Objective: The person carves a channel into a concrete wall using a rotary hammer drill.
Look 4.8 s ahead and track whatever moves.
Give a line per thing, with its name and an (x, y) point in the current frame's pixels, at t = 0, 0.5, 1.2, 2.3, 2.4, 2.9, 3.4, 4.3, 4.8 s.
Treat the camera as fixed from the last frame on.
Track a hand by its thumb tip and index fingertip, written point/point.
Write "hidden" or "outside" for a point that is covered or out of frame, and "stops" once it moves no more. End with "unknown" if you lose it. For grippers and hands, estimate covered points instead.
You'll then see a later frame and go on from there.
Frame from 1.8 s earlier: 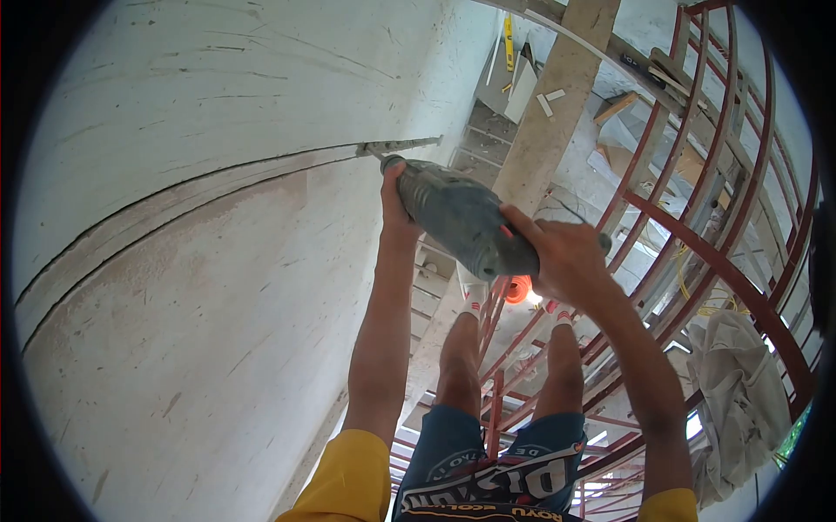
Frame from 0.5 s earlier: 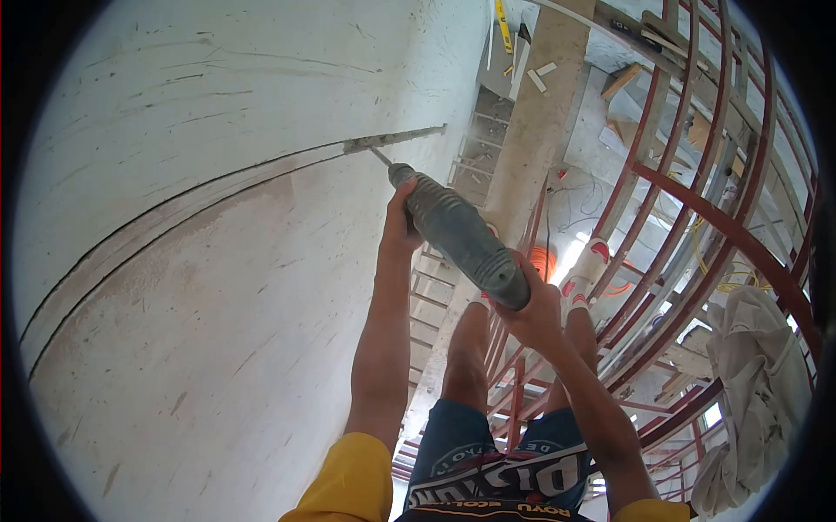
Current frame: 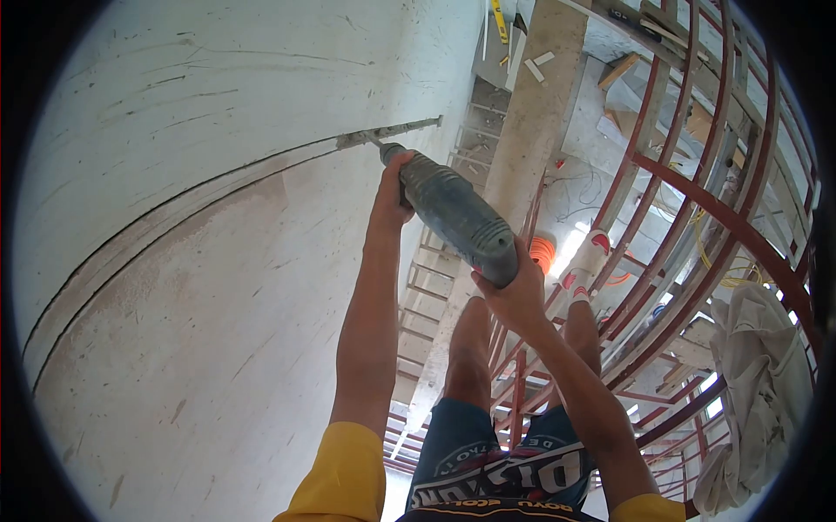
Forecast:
dark blue-gray rotary hammer drill: (457, 213) (405, 209) (473, 204) (439, 209) (454, 210) (480, 198) (479, 172) (457, 210) (467, 205)
left hand: (408, 152)/(421, 160) (367, 158)/(406, 161) (397, 158)/(428, 154) (383, 153)/(404, 156) (401, 153)/(419, 161) (431, 150)/(440, 160) (438, 134)/(437, 147) (412, 158)/(435, 162) (420, 156)/(442, 162)
right hand: (478, 275)/(501, 234) (450, 275)/(449, 215) (546, 236)/(510, 195) (494, 249)/(473, 210) (503, 262)/(494, 212) (508, 249)/(518, 212) (494, 211)/(502, 204) (491, 260)/(499, 220) (493, 249)/(506, 212)

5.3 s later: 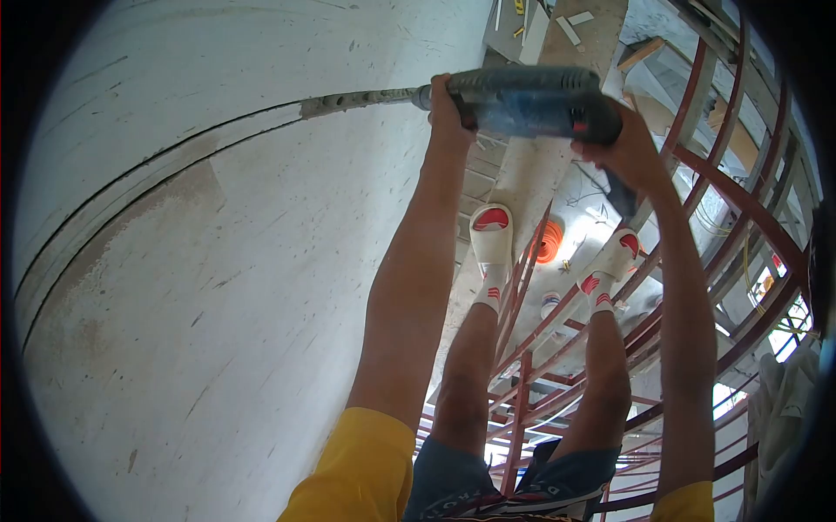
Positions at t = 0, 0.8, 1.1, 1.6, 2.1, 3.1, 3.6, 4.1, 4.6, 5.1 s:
dark blue-gray rotary hammer drill: (526, 104) (507, 102) (457, 142) (503, 129) (507, 63) (384, 157) (346, 151) (349, 155) (523, 134) (538, 76)
left hand: (442, 74)/(461, 80) (417, 80)/(441, 79) (383, 102)/(425, 96) (411, 92)/(442, 88) (414, 64)/(441, 57) (349, 107)/(386, 108) (330, 113)/(363, 108) (329, 142)/(359, 132) (438, 93)/(464, 94) (454, 56)/(469, 64)
right hand: (577, 148)/(581, 111) (556, 141)/(555, 94) (511, 195)/(508, 137) (549, 180)/(554, 123) (567, 94)/(554, 41) (429, 226)/(436, 148) (366, 200)/(379, 148) (367, 207)/(379, 159) (578, 185)/(585, 135) (585, 110)/(589, 88)

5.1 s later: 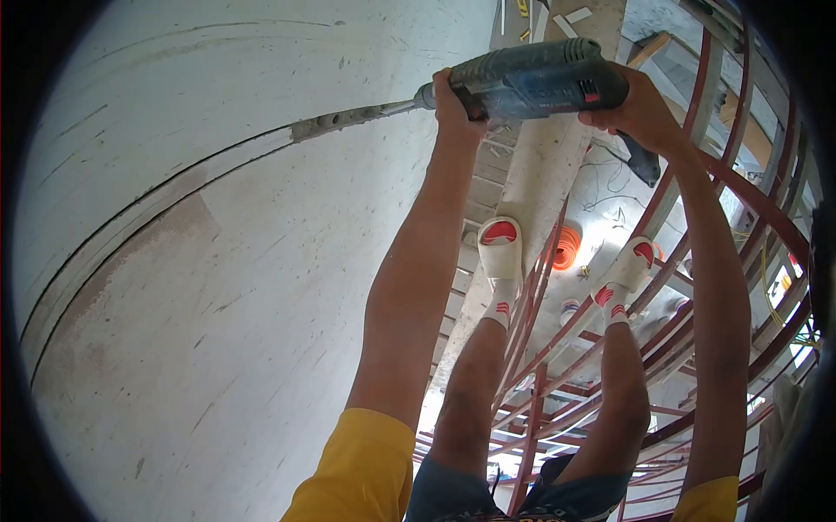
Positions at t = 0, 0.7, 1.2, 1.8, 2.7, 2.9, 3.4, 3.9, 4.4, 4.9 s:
dark blue-gray rotary hammer drill: (532, 81) (500, 47) (487, 87) (492, 166) (479, 193) (490, 179) (517, 94) (482, 56) (473, 138) (537, 189)
left hand: (444, 66)/(462, 73) (416, 54)/(440, 53) (407, 88)/(431, 78) (422, 117)/(441, 125) (440, 132)/(435, 151) (437, 120)/(448, 133) (440, 83)/(458, 82) (412, 80)/(429, 69) (417, 113)/(448, 101) (456, 128)/(471, 138)
right hand: (584, 116)/(587, 90) (566, 58)/(560, 35) (536, 122)/(535, 78) (510, 221)/(537, 183) (490, 241)/(511, 229) (505, 229)/(531, 206) (558, 124)/(560, 86) (529, 74)/(513, 37) (508, 171)/(513, 131) (578, 258)/(601, 213)

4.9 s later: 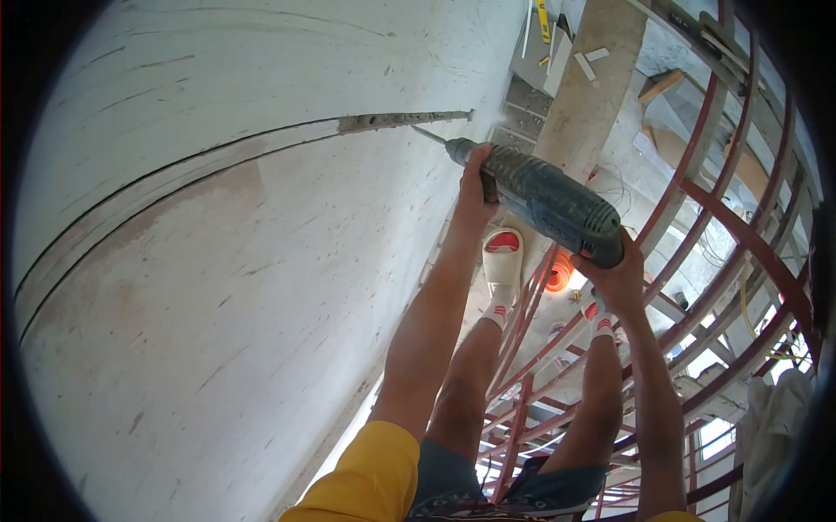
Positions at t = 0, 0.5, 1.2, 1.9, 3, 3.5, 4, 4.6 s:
dark blue-gray rotary hammer drill: (546, 201) (547, 209) (505, 194) (521, 247) (554, 238) (435, 276) (346, 298) (295, 298)
left hand: (484, 143)/(495, 153) (485, 137)/(482, 158) (453, 122)/(450, 143) (452, 152)/(453, 176) (448, 139)/(453, 163) (364, 161)/(399, 171) (306, 182)/(369, 190) (278, 190)/(344, 184)
right hand: (575, 257)/(596, 224) (578, 267)/(591, 258) (516, 243)/(534, 238) (541, 329)/(568, 295) (595, 335)/(615, 291) (448, 393)/(522, 325) (355, 421)/(413, 353) (317, 412)/(315, 361)

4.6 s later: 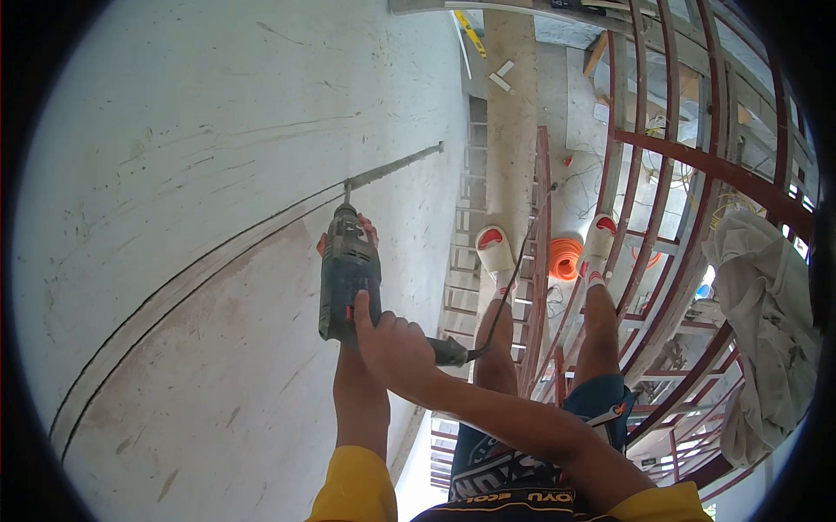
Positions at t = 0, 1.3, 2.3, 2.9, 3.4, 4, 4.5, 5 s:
dark blue-gray rotary hammer drill: (350, 277) (480, 166) (461, 116) (468, 163) (488, 232) (469, 240) (433, 276) (391, 282)
left hand: (324, 228)/(361, 216) (413, 155)/(427, 152) (399, 126)/(412, 123) (406, 151)/(422, 150) (394, 192)/(430, 195) (386, 207)/(414, 202) (362, 232)/(395, 214) (331, 235)/(371, 212)
right hand: (373, 332)/(368, 294) (517, 174)/(522, 176) (477, 88)/(490, 105) (502, 160)/(505, 170) (545, 282)/(559, 226) (527, 293)/(527, 231) (498, 333)/(492, 271) (448, 348)/(426, 287)

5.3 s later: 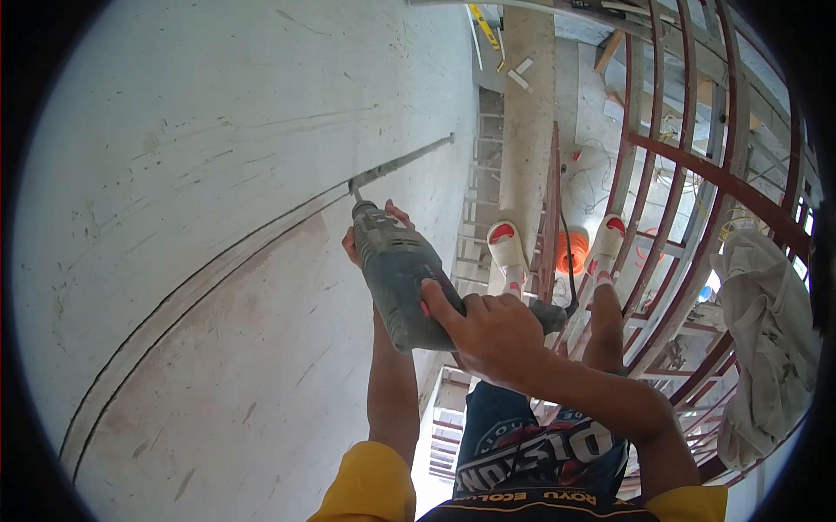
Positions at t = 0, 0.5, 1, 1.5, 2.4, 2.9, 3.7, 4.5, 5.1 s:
dark blue-gray rotary hammer drill: (402, 277) (399, 273) (389, 286) (371, 287) (365, 286) (365, 285) (509, 224) (486, 143) (494, 224)
left hand: (346, 226)/(388, 201) (347, 230)/(389, 203) (344, 233)/(385, 205) (346, 242)/(389, 213) (344, 238)/(382, 213) (352, 234)/(391, 210) (438, 178)/(455, 186) (419, 132)/(433, 144) (423, 184)/(438, 189)
right hand: (455, 334)/(433, 282) (444, 331)/(420, 289) (427, 345)/(404, 308) (403, 342)/(378, 311) (387, 341)/(364, 314) (384, 339)/(361, 310) (549, 270)/(561, 233) (524, 132)/(533, 151) (526, 258)/(538, 235)

